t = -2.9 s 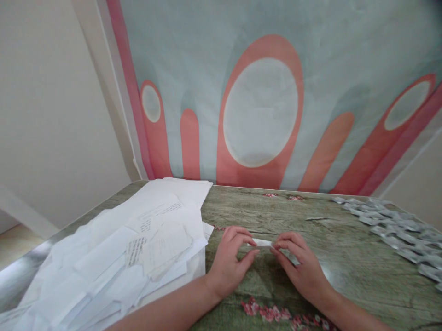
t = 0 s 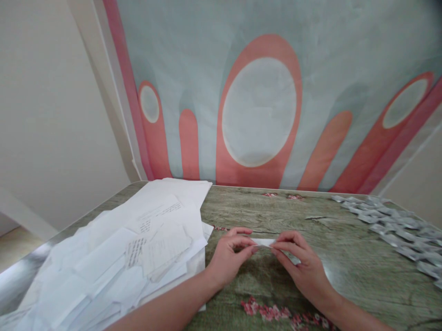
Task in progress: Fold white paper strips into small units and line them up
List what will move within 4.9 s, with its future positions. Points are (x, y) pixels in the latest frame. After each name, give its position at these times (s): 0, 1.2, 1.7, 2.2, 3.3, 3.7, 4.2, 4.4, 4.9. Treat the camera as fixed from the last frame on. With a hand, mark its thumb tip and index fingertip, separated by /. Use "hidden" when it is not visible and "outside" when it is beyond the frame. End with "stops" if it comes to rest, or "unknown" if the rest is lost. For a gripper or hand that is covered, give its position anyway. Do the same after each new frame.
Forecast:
small folded white paper: (263, 243) (263, 249) (264, 251) (263, 245) (269, 254) (270, 258) (268, 254) (266, 255) (262, 251)
left hand: (256, 249)/(258, 249) (260, 253)/(262, 253) (260, 259)/(264, 254) (255, 252)/(257, 249) (256, 257)/(264, 258) (256, 258)/(268, 258) (255, 255)/(265, 257) (255, 257)/(258, 250) (258, 256)/(260, 260)
right hand: (276, 251)/(271, 249) (275, 256)/(267, 252) (275, 259)/(269, 258) (277, 253)/(273, 253) (273, 258)/(268, 255) (273, 261)/(267, 257) (273, 260)/(267, 258) (273, 259)/(268, 261) (272, 257)/(266, 257)

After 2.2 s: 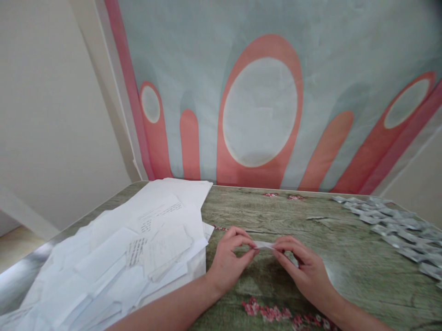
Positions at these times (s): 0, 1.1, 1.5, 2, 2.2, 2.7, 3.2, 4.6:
small folded white paper: (264, 246) (269, 254) (271, 259) (269, 255) (266, 255) (263, 252) (261, 256) (264, 257)
left hand: (256, 252)/(258, 250) (257, 257)/(265, 258) (257, 258)/(269, 258) (255, 255)/(265, 257) (256, 257)/(259, 251) (259, 256)/(260, 261) (263, 256)/(258, 265) (261, 259)/(258, 267)
right hand: (278, 254)/(274, 254) (273, 259)/(269, 256) (274, 262)/(268, 258) (274, 260)/(268, 259) (273, 260)/(268, 261) (273, 258)/(267, 257) (275, 260)/(263, 252) (272, 248)/(271, 268)

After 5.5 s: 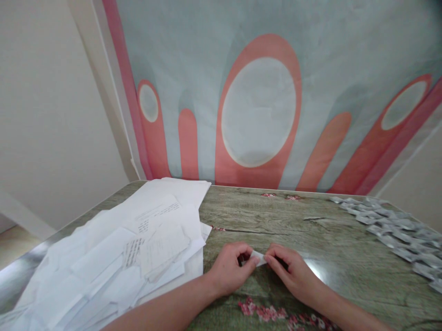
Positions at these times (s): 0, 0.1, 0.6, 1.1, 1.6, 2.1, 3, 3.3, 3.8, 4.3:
small folded white paper: (259, 258) (258, 257) (256, 255) (258, 244) (260, 243) (262, 243) (259, 245) stops
left hand: (257, 259)/(253, 268) (257, 259)/(253, 267) (255, 257)/(255, 263) (255, 253)/(255, 241) (249, 244)/(250, 244) (252, 250)/(258, 246) (252, 249)/(251, 249) (252, 254)/(252, 242) (251, 249)/(254, 254) (249, 246)/(252, 252)
right hand: (266, 257)/(270, 270) (267, 256)/(270, 269) (266, 258)/(267, 270) (268, 253)/(272, 266) (268, 252)/(271, 265) (270, 247)/(274, 261) (268, 247)/(269, 260) (269, 250)/(272, 264) (268, 252)/(268, 261) (269, 248)/(271, 261)

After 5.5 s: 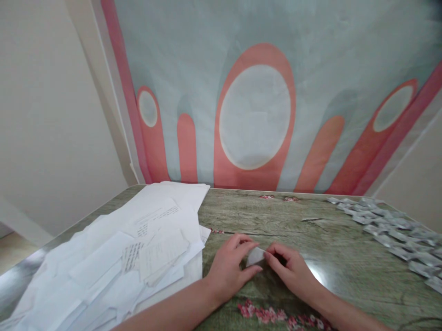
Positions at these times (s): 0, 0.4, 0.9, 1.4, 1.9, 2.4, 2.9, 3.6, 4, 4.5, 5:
small folded white paper: (256, 256) (256, 260) (257, 256) (257, 257) (258, 261) (261, 262) (263, 263) (264, 269) (265, 267) (262, 271) (262, 270)
left hand: (260, 269)/(260, 245) (259, 271)/(263, 258) (262, 267)/(261, 257) (260, 270)/(259, 255) (256, 266)/(260, 254) (260, 274)/(262, 255) (260, 280)/(262, 254) (266, 285)/(264, 264) (268, 288)/(264, 263) (261, 269)/(264, 261) (256, 269)/(263, 263)
right hand: (266, 253)/(269, 265) (264, 258)/(267, 269) (262, 262)/(258, 262) (261, 261)/(257, 264) (265, 259)/(257, 257) (266, 264)/(263, 262) (265, 260)/(265, 261) (264, 269)/(264, 273) (267, 265)/(264, 268) (263, 264)/(264, 266) (268, 265)/(259, 266)

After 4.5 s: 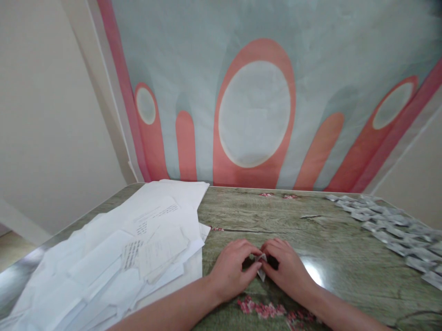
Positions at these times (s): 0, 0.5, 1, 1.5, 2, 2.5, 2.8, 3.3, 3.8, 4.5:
small folded white paper: (262, 268) (261, 267) (261, 266) (261, 262) (262, 262) (261, 261) (261, 261) (261, 261) (260, 259) (257, 257)
left hand: (261, 266)/(264, 259) (256, 266)/(262, 260) (257, 271)/(265, 266) (265, 285)/(265, 264) (270, 295)/(263, 260) (268, 305)/(264, 261) (269, 301)/(266, 262) (267, 290)/(262, 265) (266, 290)/(265, 267) (269, 298)/(262, 264)
right hand: (263, 261)/(263, 264) (268, 262)/(258, 263) (273, 268)/(259, 262) (288, 269)/(264, 258) (278, 274)/(264, 264) (278, 276)/(262, 263) (279, 282)/(262, 264) (283, 288)/(265, 270) (280, 282)/(266, 270) (275, 266)/(259, 255)

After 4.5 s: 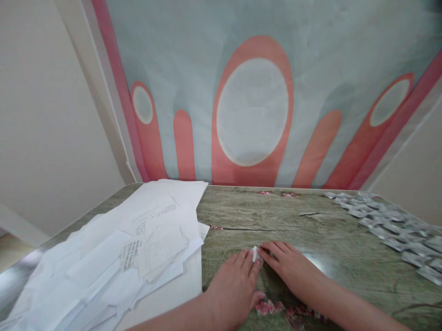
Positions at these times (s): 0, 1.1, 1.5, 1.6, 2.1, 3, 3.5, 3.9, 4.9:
left hand: (267, 295)/(261, 262) (269, 296)/(261, 261) (268, 295)/(260, 262) (264, 286)/(259, 260) (252, 261)/(255, 258) (250, 253)/(249, 253) (255, 261)/(258, 248) (260, 268)/(262, 253) (262, 276)/(260, 252)
right hand: (274, 263)/(258, 252) (279, 268)/(261, 255) (277, 267)/(263, 255) (272, 264)/(261, 257) (266, 260)/(260, 261) (264, 251)/(265, 258) (263, 251)/(264, 257) (262, 251)/(264, 256) (272, 265)/(259, 257)

